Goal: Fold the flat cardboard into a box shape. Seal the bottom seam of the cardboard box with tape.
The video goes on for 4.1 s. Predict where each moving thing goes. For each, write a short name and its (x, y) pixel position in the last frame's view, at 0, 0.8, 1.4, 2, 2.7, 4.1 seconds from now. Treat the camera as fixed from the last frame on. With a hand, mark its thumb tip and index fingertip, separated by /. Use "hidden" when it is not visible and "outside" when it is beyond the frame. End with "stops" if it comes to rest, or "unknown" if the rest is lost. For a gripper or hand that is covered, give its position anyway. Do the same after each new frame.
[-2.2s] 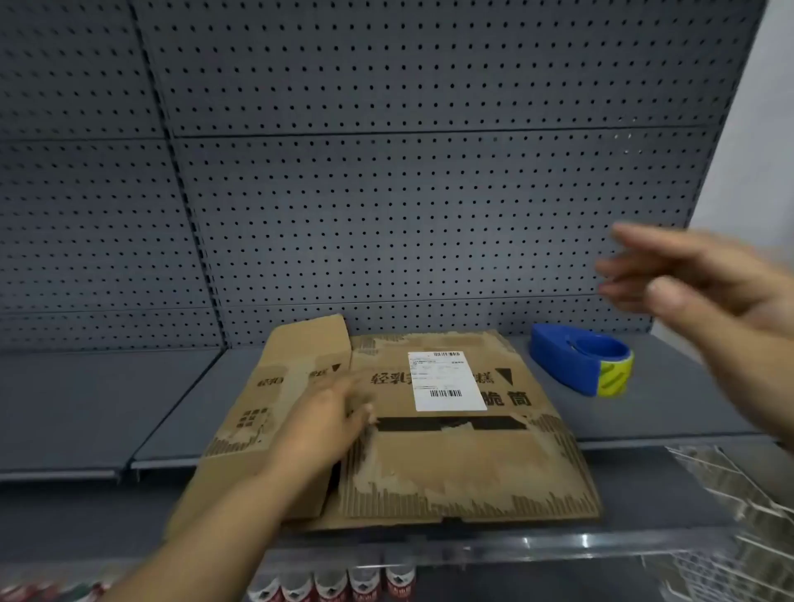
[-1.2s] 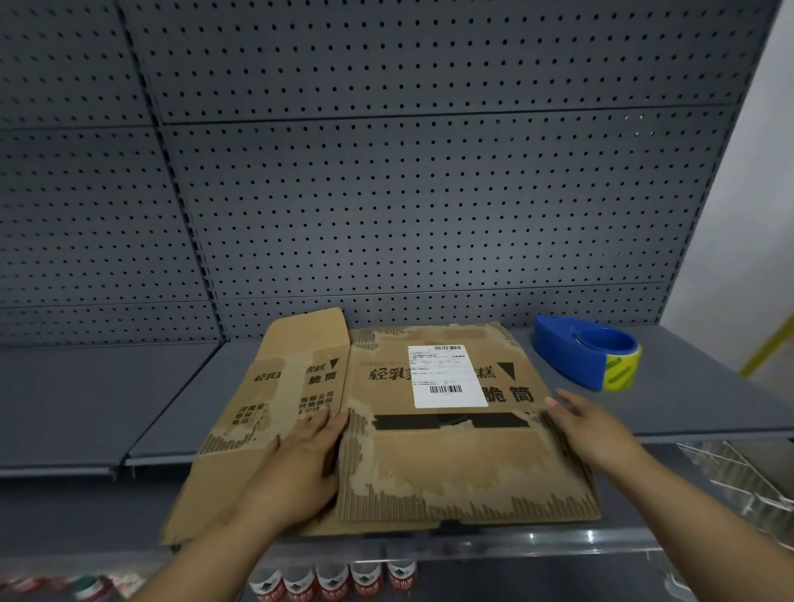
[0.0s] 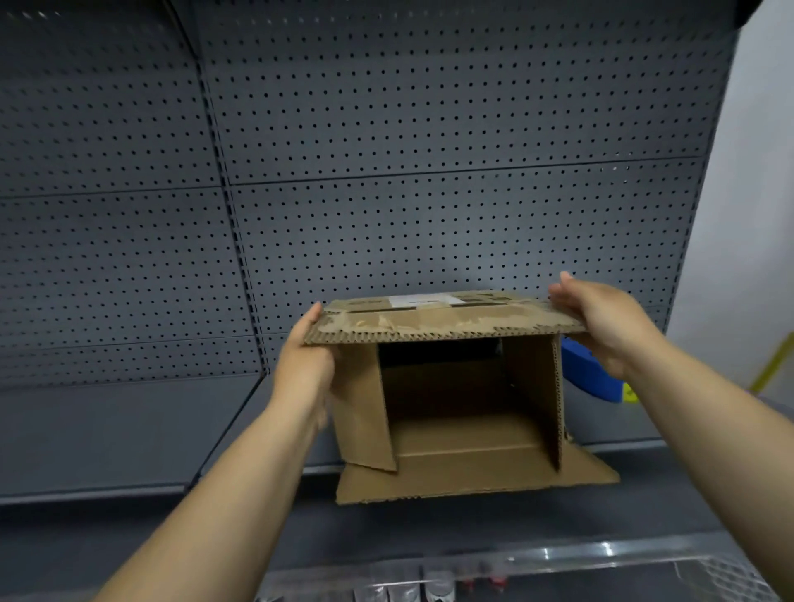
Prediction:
brown cardboard box: (449, 391) (449, 393) (454, 377) (455, 367) (461, 365) (445, 390)
blue tape dispenser with yellow tape roll: (595, 375) (595, 375) (595, 375) (595, 375) (612, 363) (583, 411)
left hand: (320, 330)/(324, 294) (338, 402)/(356, 364) (433, 382)/(430, 326) (457, 406)/(447, 347) (463, 397)/(452, 346) (405, 438)/(428, 378)
right hand: (558, 272)/(543, 285) (527, 367)/(535, 309) (509, 496)/(470, 397) (525, 348)/(534, 304) (606, 393)/(599, 352) (569, 435)/(550, 355)

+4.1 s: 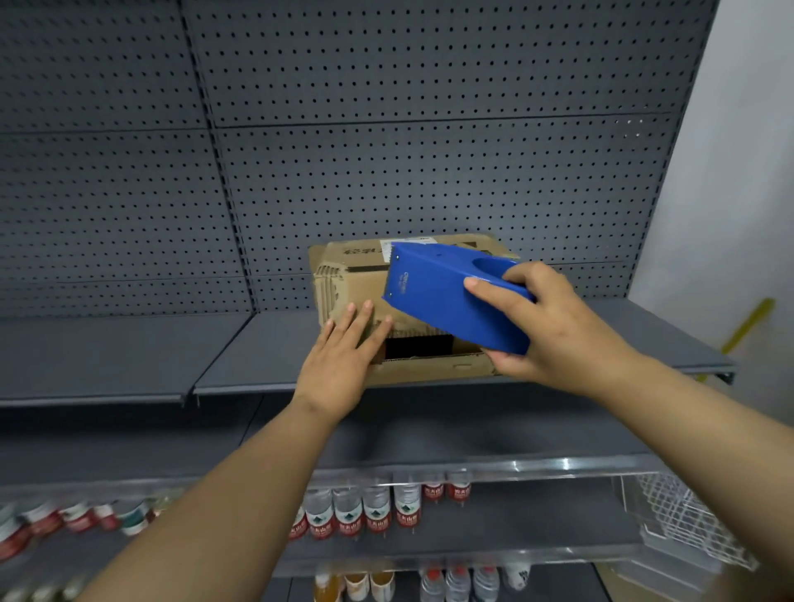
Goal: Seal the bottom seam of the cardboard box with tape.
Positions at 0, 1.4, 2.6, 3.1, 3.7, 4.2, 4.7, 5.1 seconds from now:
brown cardboard box: (403, 317) (419, 309) stops
blue tape dispenser with yellow tape roll: (462, 295) (513, 280) (579, 325) (575, 337) (505, 320) (473, 325) stops
left hand: (367, 356)/(387, 305) (406, 307)/(422, 280) (407, 304)/(409, 309) (391, 351)/(392, 354) (368, 334)/(373, 336) (338, 330)/(344, 332) (336, 335)/(340, 335) (336, 337)/(341, 338)
right hand: (490, 343)/(472, 274) (527, 327)/(511, 239) (603, 384)/(569, 287) (595, 391)/(574, 312) (516, 372)/(511, 303) (487, 377)/(485, 309) stops

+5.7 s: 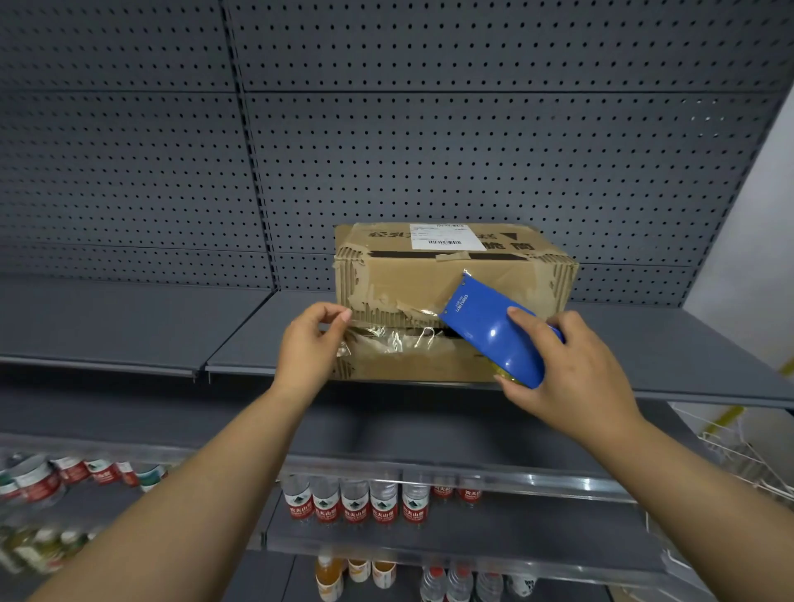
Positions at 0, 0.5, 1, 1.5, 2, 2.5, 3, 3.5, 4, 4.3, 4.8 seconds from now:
blue tape dispenser with yellow tape roll: (496, 329) (489, 328) (479, 330) (477, 328) (474, 329) (474, 332) stops
left hand: (347, 310)/(351, 316) (338, 321)/(345, 313) (336, 320)/(332, 307) (336, 318)/(329, 303) (325, 310)/(323, 295) (330, 304)/(333, 298) (332, 302)/(326, 287) (367, 317)/(330, 287) (357, 312)/(332, 286) (345, 314)/(321, 288) (420, 306)/(416, 262)
right hand: (504, 389)/(514, 317) (494, 386)/(506, 315) (488, 386)/(497, 314) (484, 383)/(495, 311) (481, 382)/(492, 313) (480, 386)/(493, 315) (479, 387)/(492, 318) (481, 386)/(489, 318) (485, 387)/(490, 320) (483, 387)/(490, 322) (490, 389)/(490, 321)

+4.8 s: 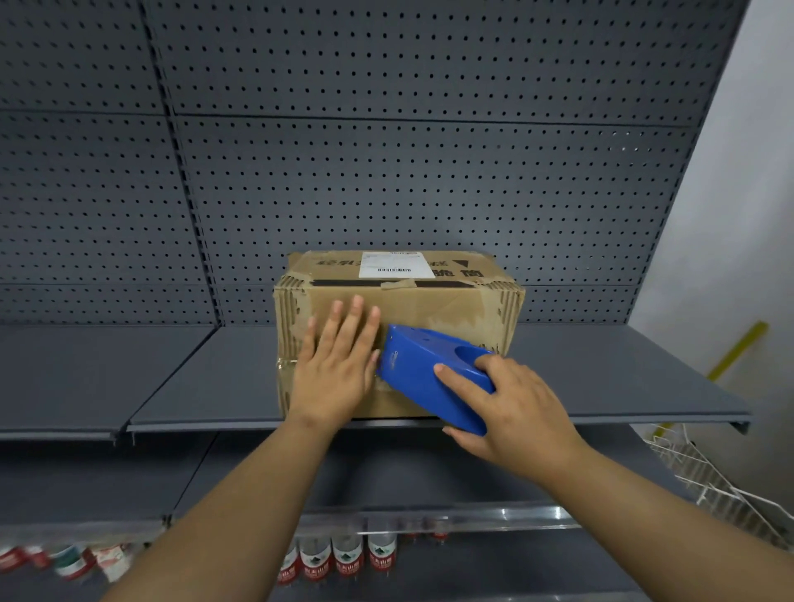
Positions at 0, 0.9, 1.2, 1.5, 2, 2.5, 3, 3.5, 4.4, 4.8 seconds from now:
blue tape dispenser with yellow tape roll: (437, 376) (497, 374) (493, 372) (483, 367) (533, 370) (544, 363) (547, 374) (577, 370) (602, 366) (619, 359)
left hand: (373, 345)/(367, 299) (373, 348)/(371, 306) (375, 346)/(374, 305) (376, 345)/(373, 304) (375, 346)/(374, 305) (380, 335)/(381, 291) (463, 345)/(477, 308) (469, 347)/(483, 310) stops
right hand: (452, 433)/(447, 360) (537, 439)/(506, 352) (527, 417)/(501, 350) (509, 431)/(485, 344) (589, 422)/(542, 342) (584, 392)/(545, 359) (578, 424)/(546, 369) (615, 425)/(586, 360) (654, 424)/(606, 358) (660, 396)/(616, 346)

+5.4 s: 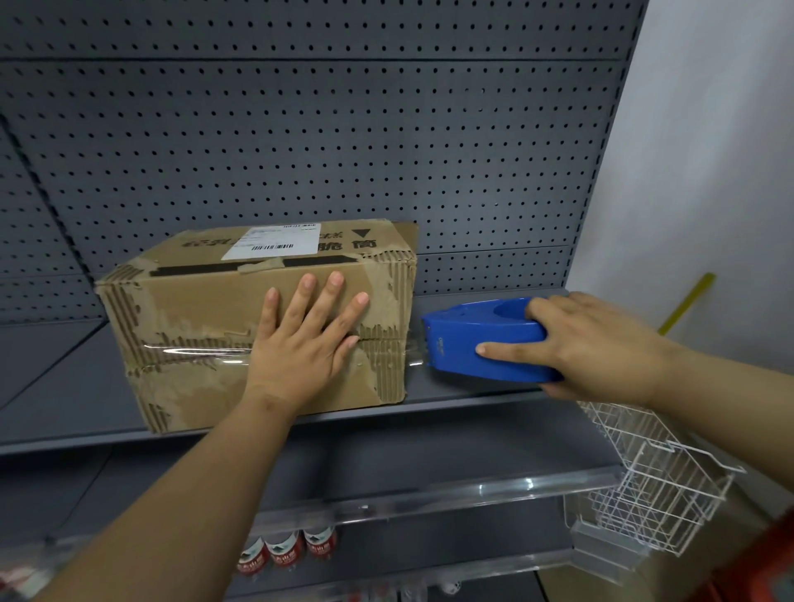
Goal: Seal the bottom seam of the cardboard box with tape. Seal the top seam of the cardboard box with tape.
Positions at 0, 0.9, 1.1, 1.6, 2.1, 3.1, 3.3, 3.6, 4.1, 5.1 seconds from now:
brown cardboard box: (264, 325) (259, 324) (262, 325) (262, 319) (251, 321) (251, 323) (259, 321) (261, 321) (266, 321) (210, 334)
blue tape dispenser with yellow tape roll: (494, 340) (480, 338) (477, 347) (470, 351) (470, 359) (523, 276) (509, 281) (484, 273) (502, 263) (204, 185)
left hand: (355, 332)/(363, 289) (353, 334)/(361, 290) (352, 334)/(361, 291) (359, 328)/(355, 276) (362, 334)/(354, 271) (351, 330)/(376, 282) (405, 359)/(419, 336) (406, 363)/(390, 352) (414, 396)/(393, 362) (79, 336)/(144, 342)
right hand: (555, 387)/(490, 342) (526, 399)/(471, 348) (526, 409)/(471, 351) (515, 415)/(464, 353) (515, 420)/(466, 359) (541, 334)/(527, 265) (522, 337)/(511, 268) (499, 336)/(486, 259) (513, 328)/(504, 242) (232, 275)/(202, 145)

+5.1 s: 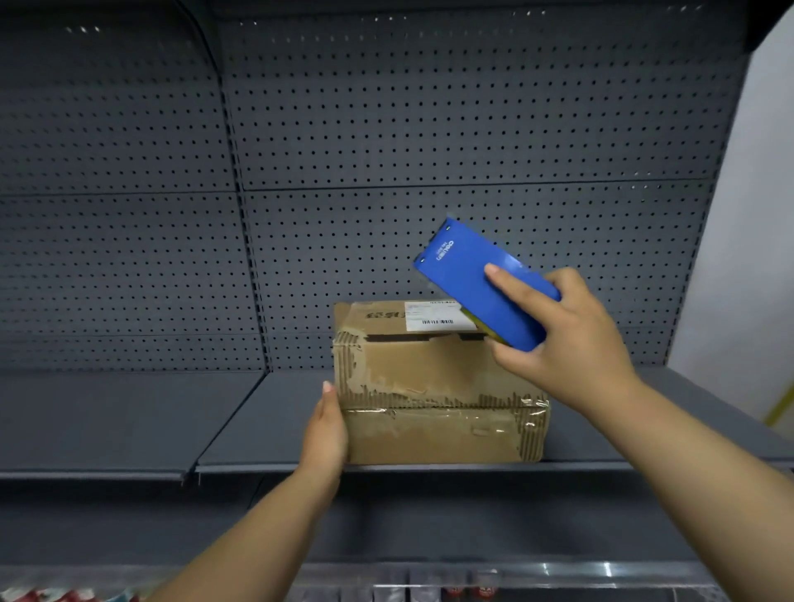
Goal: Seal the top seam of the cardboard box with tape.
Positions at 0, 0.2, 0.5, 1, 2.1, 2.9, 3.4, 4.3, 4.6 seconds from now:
blue tape dispenser with yellow tape roll: (486, 285) (434, 293) (385, 299) (409, 299) (430, 504) (334, 405) (364, 404) (338, 460) (332, 457)
left hand: (324, 379)/(344, 389) (303, 327)/(305, 338) (328, 221)/(349, 253) (329, 217)/(355, 261) (357, 345)/(372, 352) (326, 307)/(332, 314) (355, 305)/(346, 322) (330, 309)/(330, 332) (335, 322)/(319, 344)
right hand: (492, 341)/(494, 264) (440, 344)/(441, 271) (394, 354)/(396, 282) (410, 367)/(421, 273) (447, 582)/(402, 507) (322, 433)/(308, 410) (334, 441)/(336, 405) (312, 481)/(317, 464) (304, 472)/(313, 463)

